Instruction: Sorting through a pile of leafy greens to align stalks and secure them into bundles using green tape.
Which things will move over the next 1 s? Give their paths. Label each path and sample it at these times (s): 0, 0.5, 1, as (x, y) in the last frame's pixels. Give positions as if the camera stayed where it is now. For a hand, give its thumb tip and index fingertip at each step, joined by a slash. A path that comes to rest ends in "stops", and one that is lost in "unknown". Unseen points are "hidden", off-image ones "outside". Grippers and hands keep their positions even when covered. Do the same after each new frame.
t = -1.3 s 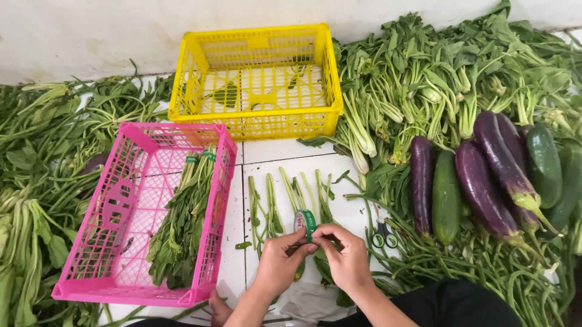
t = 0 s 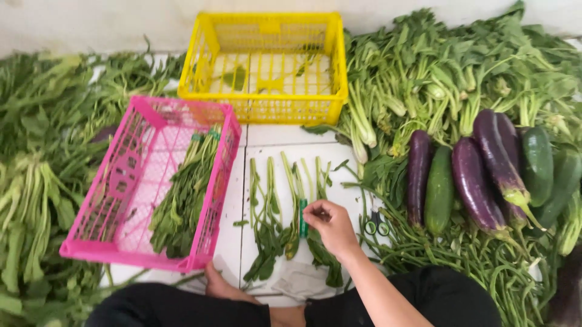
left hand: (223, 258)/(218, 257) (219, 305)/(204, 284) (222, 319)/(206, 307)

